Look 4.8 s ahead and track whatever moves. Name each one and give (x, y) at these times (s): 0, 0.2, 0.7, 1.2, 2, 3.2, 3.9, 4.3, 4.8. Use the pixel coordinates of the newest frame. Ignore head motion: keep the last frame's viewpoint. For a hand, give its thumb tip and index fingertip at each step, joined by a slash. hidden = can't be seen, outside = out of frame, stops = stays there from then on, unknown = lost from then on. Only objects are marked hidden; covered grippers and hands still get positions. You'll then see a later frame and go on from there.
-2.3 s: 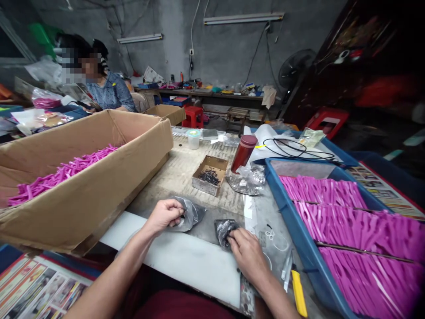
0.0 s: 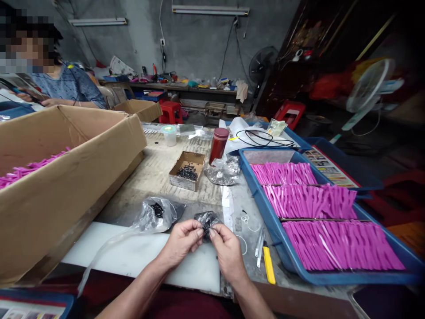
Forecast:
small black plastic part: (205, 231) (205, 231) (205, 231) (205, 230) (183, 168) hidden hidden hidden hidden
small black plastic part: hidden hidden hidden hidden hidden hidden (196, 223) (200, 227) (204, 230)
left hand: (204, 230)/(202, 235) (204, 230)/(203, 235) (205, 233)/(205, 240) (204, 230)/(204, 241) (184, 169)/(186, 169) (157, 208)/(161, 210) (196, 229)/(201, 227) (201, 228)/(201, 232) (205, 230)/(205, 236)
right hand: (211, 230)/(209, 235) (210, 230)/(208, 235) (209, 231)/(207, 238) (208, 229)/(207, 236) (209, 229)/(206, 231) (208, 227)/(206, 232) (214, 228)/(207, 221) (213, 229)/(208, 227) (211, 226)/(210, 230)

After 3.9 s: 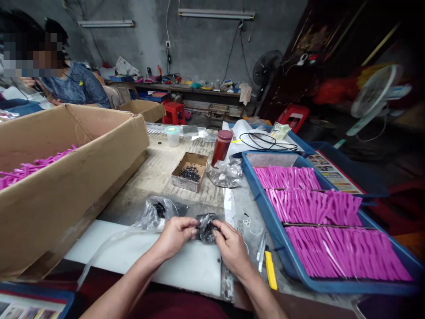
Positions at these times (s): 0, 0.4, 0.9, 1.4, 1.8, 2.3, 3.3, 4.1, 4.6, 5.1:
small black plastic part: (199, 224) (202, 228) (206, 231) (209, 232) (208, 232) (208, 232) (208, 233) (207, 232) (192, 197) hidden
left hand: (198, 231)/(203, 228) (203, 230)/(203, 233) (207, 232)/(207, 238) (208, 234)/(209, 238) (206, 234)/(207, 239) (204, 234)/(207, 239) (206, 235)/(209, 241) (206, 234)/(210, 240) (192, 199)/(192, 204) (173, 185)/(176, 187)
right hand: (216, 230)/(209, 223) (215, 231)/(210, 229) (213, 228)/(212, 231) (213, 231)/(210, 234) (213, 232)/(210, 236) (212, 233)/(211, 238) (212, 233)/(211, 241) (210, 233)/(209, 239) (214, 227)/(210, 229) (210, 232)/(208, 235)

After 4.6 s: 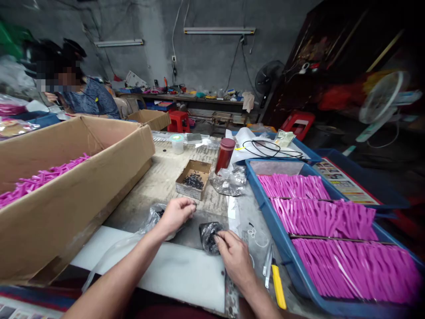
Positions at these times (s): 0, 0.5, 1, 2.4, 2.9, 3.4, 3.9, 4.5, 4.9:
small black plastic part: hidden hidden hidden (172, 221) (191, 230) (204, 238) (208, 239) (211, 242) (211, 243)
left hand: (195, 207)/(195, 212) (177, 193)/(179, 194) (166, 220)/(169, 223) (174, 221)/(174, 221) (193, 235)/(194, 229) (207, 241)/(206, 243) (211, 240)/(208, 244) (210, 243)/(211, 248) (209, 244)/(211, 251)
right hand: (218, 236)/(213, 239) (214, 242)/(211, 244) (213, 242)/(212, 244) (213, 240)/(212, 243) (216, 238)/(213, 241) (220, 234)/(219, 238) (220, 234)/(219, 237) (217, 245)/(212, 239) (217, 246)/(213, 240)

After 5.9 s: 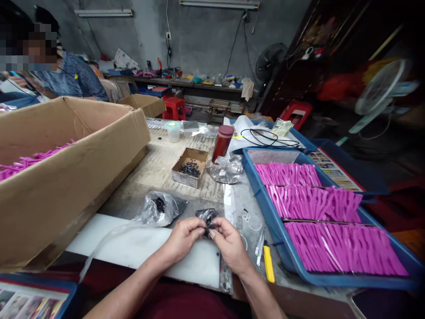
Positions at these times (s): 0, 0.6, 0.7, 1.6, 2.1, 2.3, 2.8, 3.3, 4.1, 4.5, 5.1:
small black plastic part: (207, 230) (206, 231) (206, 231) (207, 226) (189, 181) hidden hidden hidden hidden hidden hidden
small black plastic part: hidden hidden hidden hidden hidden hidden hidden hidden hidden (171, 209) (190, 214)
left hand: (204, 230)/(206, 237) (204, 231)/(208, 237) (204, 231)/(208, 237) (205, 228)/(207, 233) (190, 183)/(191, 186) (188, 164)/(190, 164) (162, 207)/(163, 213) (162, 209)/(164, 214) (159, 204)/(162, 208) (171, 213)/(173, 210) (189, 220)/(193, 212)
right hand: (211, 232)/(209, 228) (209, 232)/(209, 228) (208, 231)/(209, 228) (209, 226)/(210, 219) (213, 226)/(208, 225) (210, 227)/(205, 230) (210, 226)/(206, 229) (210, 226)/(207, 229) (210, 227)/(207, 230) (211, 227)/(208, 229) (213, 227)/(206, 225)

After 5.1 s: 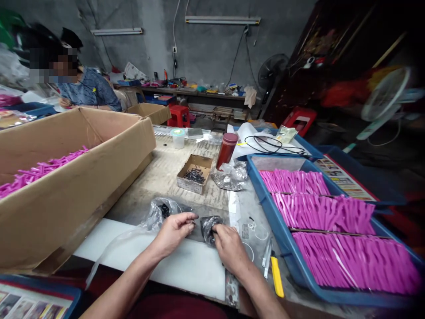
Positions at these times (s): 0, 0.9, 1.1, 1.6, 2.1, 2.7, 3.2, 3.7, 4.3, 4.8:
small black plastic part: (195, 221) (205, 230) (206, 232) (212, 234) (214, 234) (214, 235) (214, 235) (213, 235) (199, 207) hidden
left hand: (194, 226)/(198, 219) (204, 232)/(205, 236) (206, 234)/(208, 236) (211, 235)/(213, 239) (211, 235)/(215, 241) (211, 237)/(214, 242) (211, 236)/(214, 242) (211, 237)/(214, 244) (198, 210)/(199, 214) (189, 178)/(191, 178)
right hand: (218, 234)/(211, 233) (223, 234)/(212, 228) (222, 233)/(214, 228) (218, 232)/(217, 235) (218, 232)/(218, 239) (217, 233)/(218, 241) (218, 232)/(217, 238) (216, 233)/(215, 239) (220, 228)/(216, 232) (216, 234)/(212, 236)

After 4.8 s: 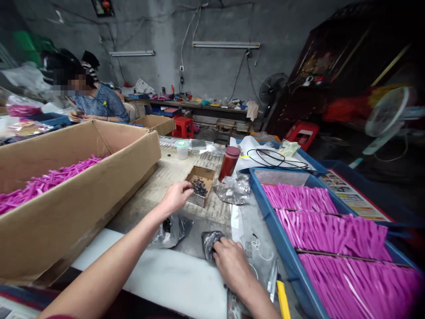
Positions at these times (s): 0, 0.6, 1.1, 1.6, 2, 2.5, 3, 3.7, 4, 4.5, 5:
small black plastic part: hidden hidden hidden hidden hidden hidden (179, 223) (209, 246) (212, 247) (216, 251) (216, 252)
left hand: (192, 190)/(194, 190) (170, 227)/(171, 233) (166, 224)/(168, 230) (164, 223)/(166, 227) (167, 220)/(168, 224) (171, 218)/(168, 219) (179, 226)/(181, 220) (212, 245)/(208, 251) (215, 247)/(211, 252) (216, 249)/(214, 255) (217, 252)/(215, 259)
right hand: (218, 251)/(214, 253) (217, 250)/(214, 255) (217, 250)/(214, 255) (217, 252)/(215, 256) (217, 251)/(215, 256) (217, 251)/(215, 256) (221, 247)/(218, 252) (226, 244)/(226, 249) (223, 250)/(218, 246) (221, 254)/(218, 248) (220, 255)/(218, 249)

